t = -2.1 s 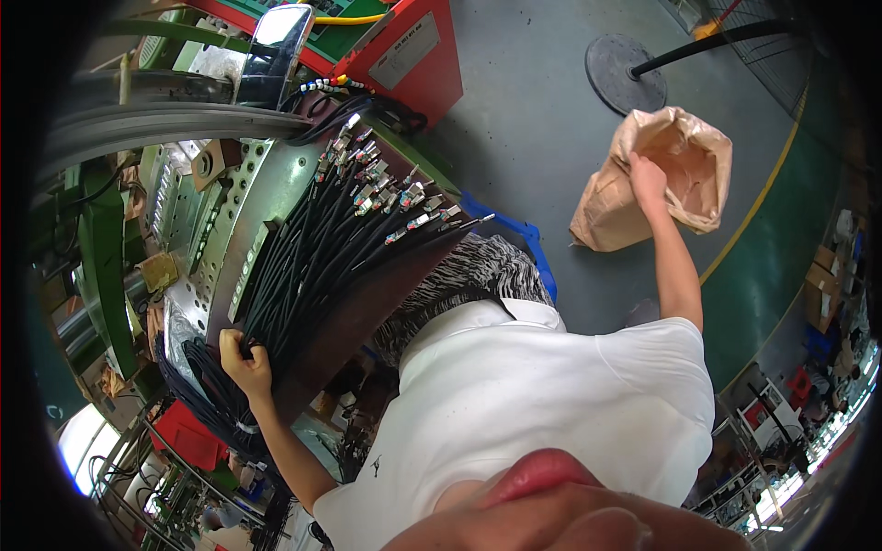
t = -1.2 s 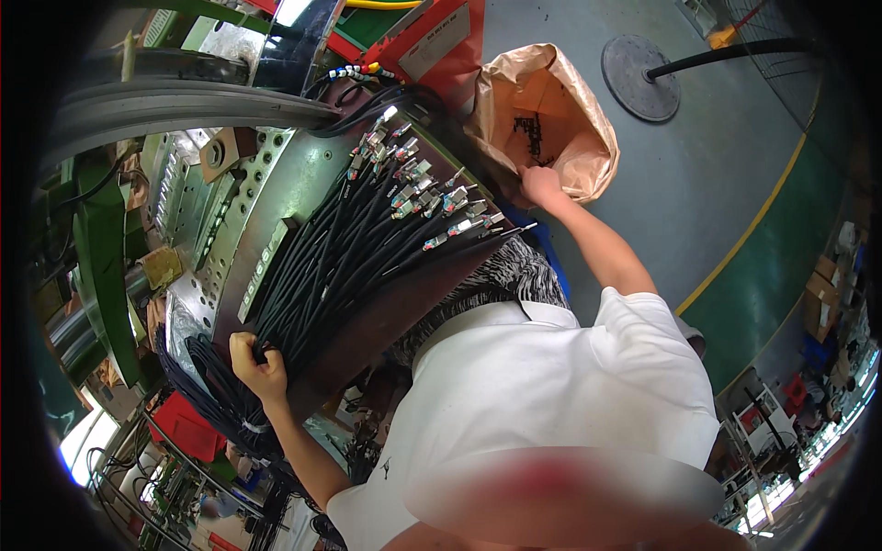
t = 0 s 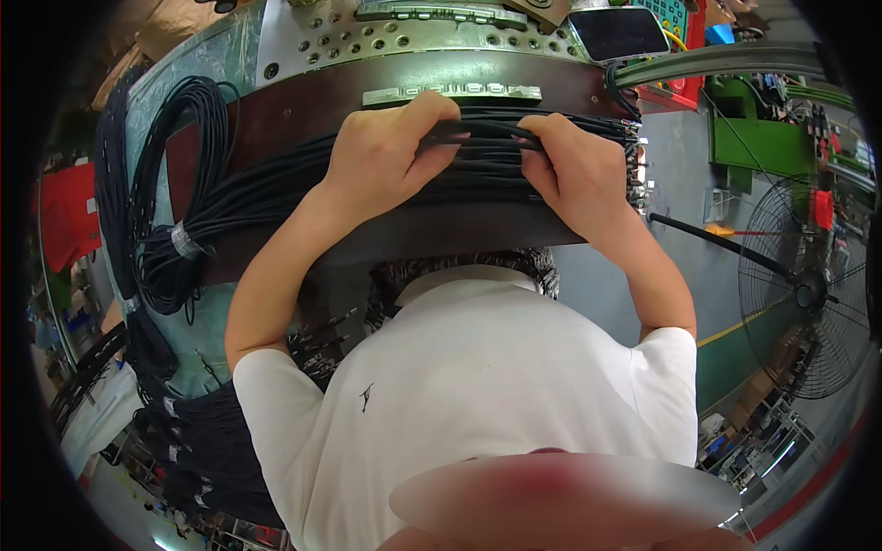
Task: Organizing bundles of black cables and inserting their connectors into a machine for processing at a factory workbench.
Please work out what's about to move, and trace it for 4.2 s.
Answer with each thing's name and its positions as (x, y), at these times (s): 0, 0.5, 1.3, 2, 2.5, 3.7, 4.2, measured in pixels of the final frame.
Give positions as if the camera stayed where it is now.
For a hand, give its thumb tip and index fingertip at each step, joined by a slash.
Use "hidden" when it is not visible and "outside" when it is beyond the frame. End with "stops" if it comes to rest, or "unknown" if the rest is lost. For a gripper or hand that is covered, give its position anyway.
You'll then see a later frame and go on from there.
small bunch of black cables: (482, 135) (522, 142) (555, 153) (443, 133) (446, 136) (426, 178) (431, 180)
left hand: (453, 144)/(447, 120) (495, 163)/(484, 138) (550, 178)/(553, 187) (432, 138)/(464, 139) (449, 150)/(461, 146) (408, 129)/(456, 146) (415, 132)/(458, 160)
right hand: (512, 152)/(525, 133) (562, 159)/(562, 127) (622, 114)/(554, 98) (467, 110)/(450, 82) (491, 76)/(478, 55) (469, 117)/(462, 107) (463, 128)/(469, 124)

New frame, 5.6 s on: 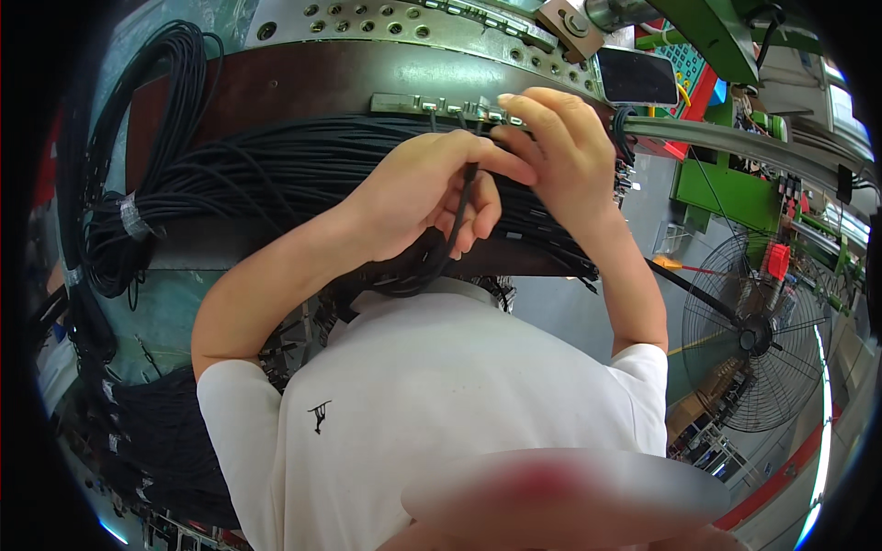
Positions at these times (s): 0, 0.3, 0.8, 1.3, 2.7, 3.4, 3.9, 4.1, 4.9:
slotted metal fixture bar: (455, 109) (459, 109) (486, 114) (468, 109) hidden hidden hidden hidden hidden
small bunch of black cables: (466, 193) (493, 192) (493, 189) (486, 185) (461, 72) (465, 71) (465, 73) (380, 27) (380, 27)
left hand: (483, 137)/(522, 180) (457, 168)/(452, 172) (448, 120)/(451, 109) (429, 117)/(429, 105) outside outside outside outside (292, 253)/(288, 240)
right hand: (513, 128)/(512, 110) (529, 117)/(530, 106) (533, 126)/(527, 113) (531, 132)/(524, 117) outside outside outside (555, 16)/outside (532, 260)/(539, 243)

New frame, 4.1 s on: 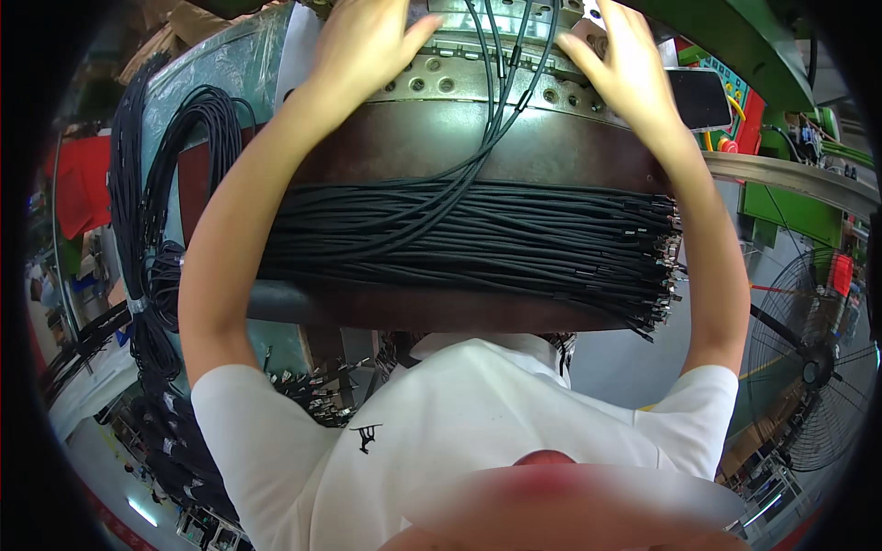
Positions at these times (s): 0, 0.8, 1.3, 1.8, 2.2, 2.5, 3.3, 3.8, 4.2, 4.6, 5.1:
slotted metal fixture bar: (489, 50) (489, 50) (489, 50) (489, 50) (505, 115) (533, 125) (541, 158) (550, 179) (514, 167) (520, 175) (531, 167)
small bunch of black cables: hidden hidden hidden hidden hidden hidden (631, 267) (530, 239) (481, 219) (506, 230) (502, 223)
left hand: (439, 13)/outside (353, 297)/(350, 284) (355, 286)/(351, 272) (548, 367)/(579, 296) (363, 226)/(342, 166) (326, 172)/(322, 157) (643, 295)/(642, 315) (533, 235)/(552, 260) (466, 223)/(503, 231) (505, 219)/(533, 241) (489, 200)/(520, 203)
right hand: (584, 44)/(594, 11) (595, 299)/(602, 281) (604, 289)/(608, 272) (615, 134)/(607, 104) (580, 103)/(570, 81) (586, 110)/(573, 91) (575, 154)/(558, 129) (572, 237)/(565, 213) (534, 173)/(531, 158) (547, 187)/(529, 170) (561, 170)/(546, 161)

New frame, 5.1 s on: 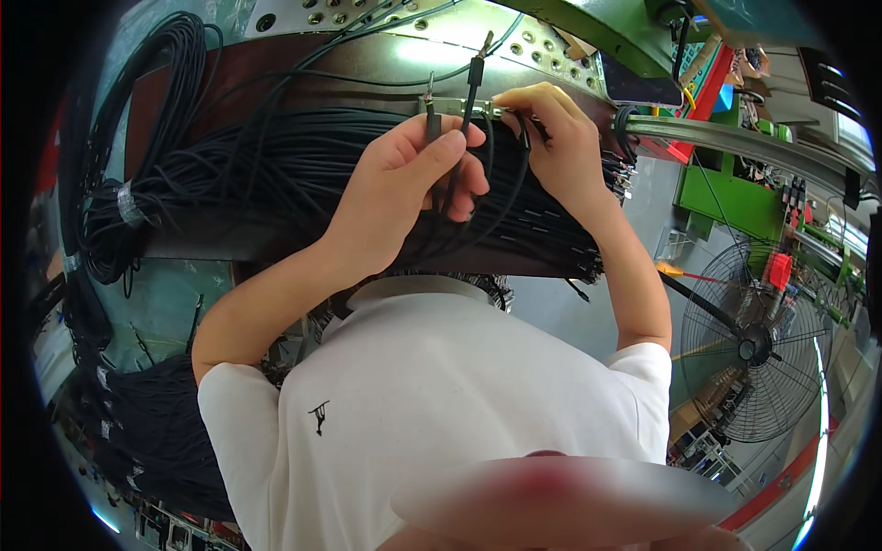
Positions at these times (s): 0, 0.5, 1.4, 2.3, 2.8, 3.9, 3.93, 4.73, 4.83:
slotted metal fixture bar: (489, 109) (491, 108) (511, 111) (509, 112) (516, 112) (505, 111) stops
small bunch of black cables: (379, 25) (379, 25) (379, 25) (379, 25) (379, 25) (497, 30) (497, 31) hidden hidden
small bunch of black cables: (455, 158) (477, 153) (496, 172) (507, 177) stops
black plastic molding runner: hidden hidden hidden hidden hidden hidden hidden (447, 46) (424, 46)
left hand: (453, 123)/(479, 134) (484, 138)/(504, 162) (506, 124)/(499, 158) (454, 122)/(491, 85) (479, 122)/(496, 100) outside/(537, 22) outside/(540, 22) unknown
right hand: (517, 116)/(505, 104) (532, 113)/(514, 89) (537, 121)/(553, 110) (553, 124)/(559, 113) (563, 126)/(564, 117) outside outside (513, 43)/(530, 46) (493, 45)/(512, 34)

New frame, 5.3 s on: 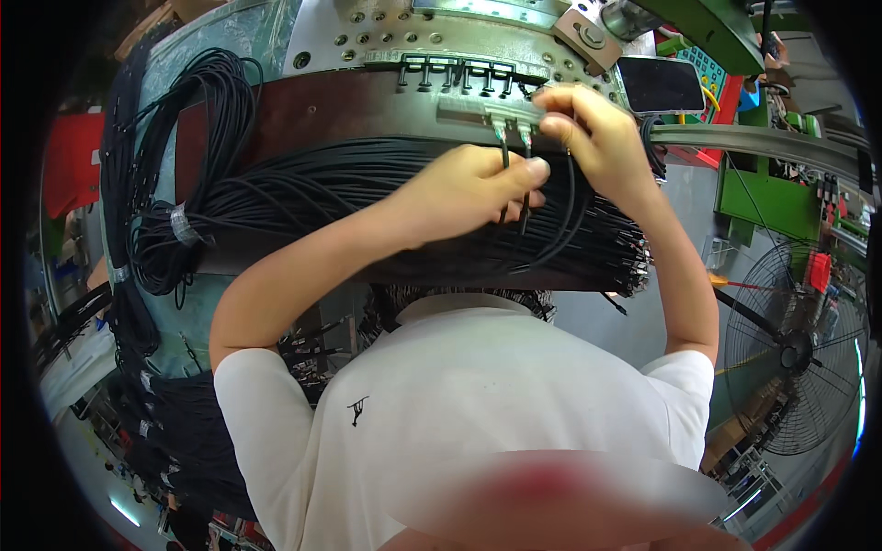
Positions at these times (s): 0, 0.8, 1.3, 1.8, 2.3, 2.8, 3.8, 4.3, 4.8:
slotted metal fixture bar: (448, 63) (448, 63) (448, 63) (448, 63) (448, 63) (448, 63) (448, 63) (505, 87) (508, 94)
slotted metal fixture bar: (507, 117) (492, 8) (492, 5) hidden hidden hidden hidden hidden hidden
small bunch of black cables: (526, 186) (480, 80) (482, 76) (481, 73) (481, 91) stops
black plastic molding runner: (462, 76) (462, 76) (462, 76) (462, 76) (462, 76) (462, 76) (462, 76) (539, 72) (686, 221)
left hand: (542, 159)/(539, 191) outside outside outside (330, 279)/(327, 267) (333, 265)/(329, 249) (533, 205)/(510, 140) (431, 94)/(424, 67) (360, 162)/(364, 136)
right hand: (542, 114)/(541, 91) (545, 4)/outside (549, 10)/(552, 5) (549, 10)/(562, 3) (573, 287)/(584, 268) (579, 277)/(581, 260) (481, 97)/(489, 45) (533, 59)/(528, 54) (708, 216)/(724, 200)

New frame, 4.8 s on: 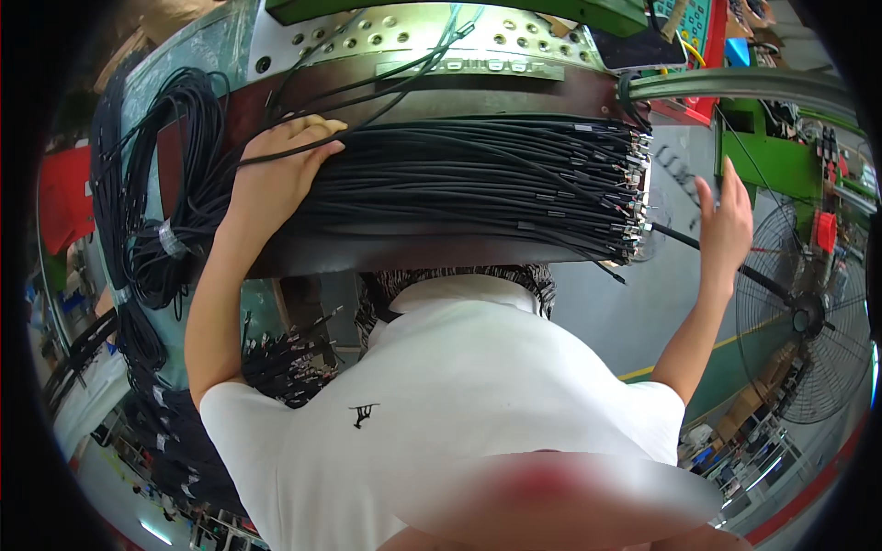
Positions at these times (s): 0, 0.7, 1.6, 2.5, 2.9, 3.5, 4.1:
slotted metal fixture bar: (471, 66) (461, 68) (481, 102) (484, 100) (484, 101) (488, 99) hidden
small bunch of black cables: hidden (615, 186) (468, 181) (429, 157) (467, 162) (505, 147) (512, 148)
left hand: (330, 154)/(331, 128) (617, 220)/(602, 194) (478, 178)/(493, 201) (430, 126)/(464, 130) (446, 120)/(491, 153) (506, 134)/(522, 185) (543, 90)/(536, 137)
right hand: (703, 174)/(717, 154) (500, 81)/(484, 56) (520, 126)/(505, 107) (518, 99)/(517, 88) (508, 104)/(499, 92) (542, 104)/(538, 94) (563, 87)/(571, 78)

